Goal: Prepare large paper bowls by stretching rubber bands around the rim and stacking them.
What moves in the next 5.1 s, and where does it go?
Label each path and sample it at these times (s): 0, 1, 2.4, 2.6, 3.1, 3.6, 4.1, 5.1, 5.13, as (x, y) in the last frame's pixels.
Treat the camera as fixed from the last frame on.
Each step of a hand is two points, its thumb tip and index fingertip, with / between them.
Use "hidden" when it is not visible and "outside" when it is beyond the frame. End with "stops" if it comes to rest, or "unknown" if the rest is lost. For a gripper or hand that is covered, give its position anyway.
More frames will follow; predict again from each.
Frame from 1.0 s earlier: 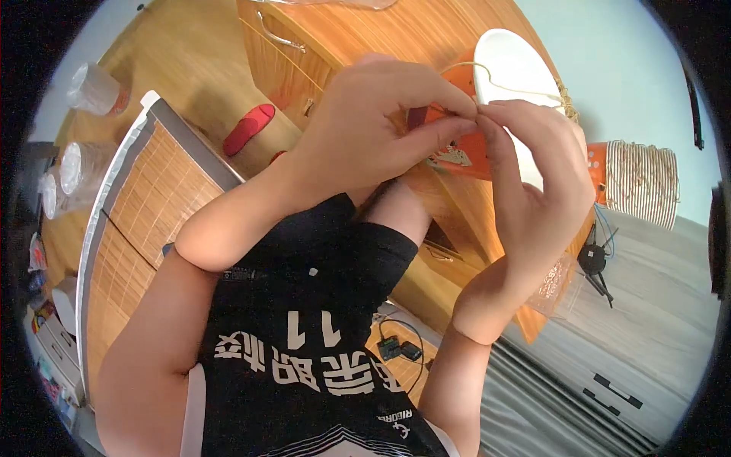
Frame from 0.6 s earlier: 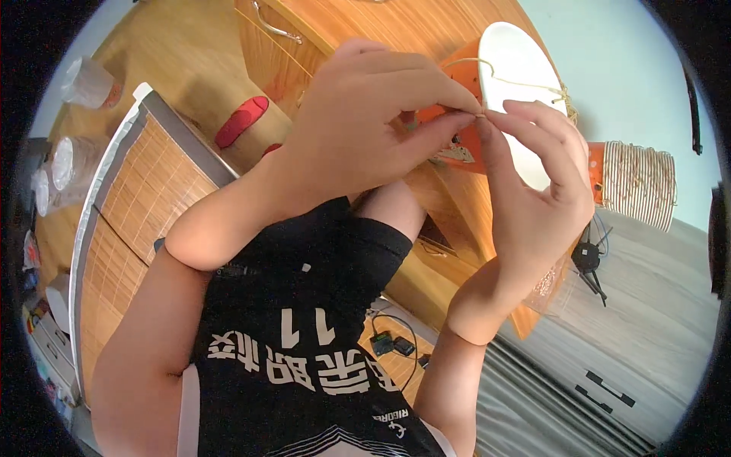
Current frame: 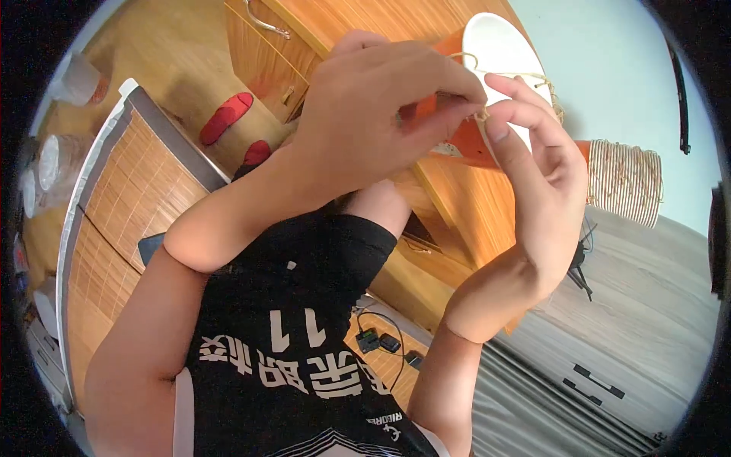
orange and white paper bowl: (485, 89) (495, 99) (488, 87) (490, 91) (501, 98) (480, 99) (478, 103) (468, 102) (469, 103)
tan elastic string: (483, 72) (478, 76) (472, 82) (495, 74) (490, 128) (495, 126) (490, 121) (500, 120) (501, 120)
left hand: (458, 106)/(468, 94) (440, 108)/(461, 107) (424, 67)/(465, 80) (428, 99)/(462, 101) (487, 136)/(531, 127) (497, 124)/(508, 119) (502, 119)/(509, 113) (518, 120)/(522, 114) (518, 119)/(521, 113)
right hand: (496, 129)/(490, 116) (492, 119)/(483, 95) (456, 127)/(479, 94) (461, 136)/(478, 109) (463, 140)/(500, 125) (462, 144)/(490, 126) (464, 142)/(487, 135) (465, 140)/(486, 128) (463, 140)/(484, 128)

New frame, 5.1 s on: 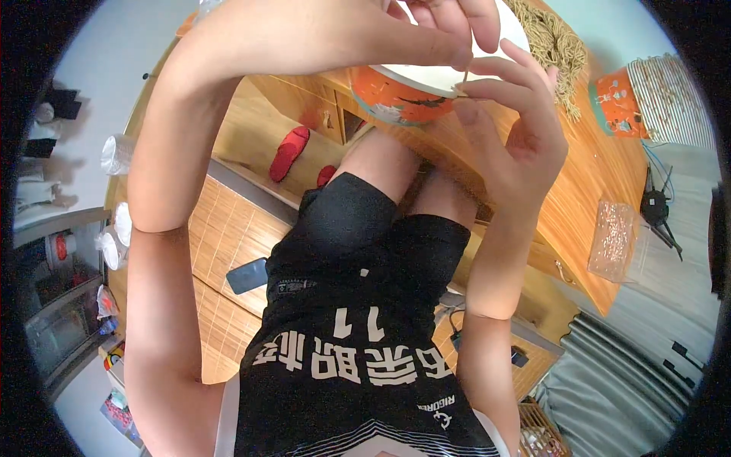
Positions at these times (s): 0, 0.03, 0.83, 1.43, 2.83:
orange and white paper bowl: (428, 66) (428, 66) (434, 67) (432, 69) (459, 51)
left hand: (464, 56)/(473, 48) (463, 56)/(472, 48) (496, 73)/(516, 65) (443, 46)/(460, 37) (467, 20)/(467, 2)
right hand: (455, 104)/(470, 83) (453, 105)/(467, 84) (463, 91)/(472, 72) (494, 99)/(498, 87) (520, 93)/(524, 60)

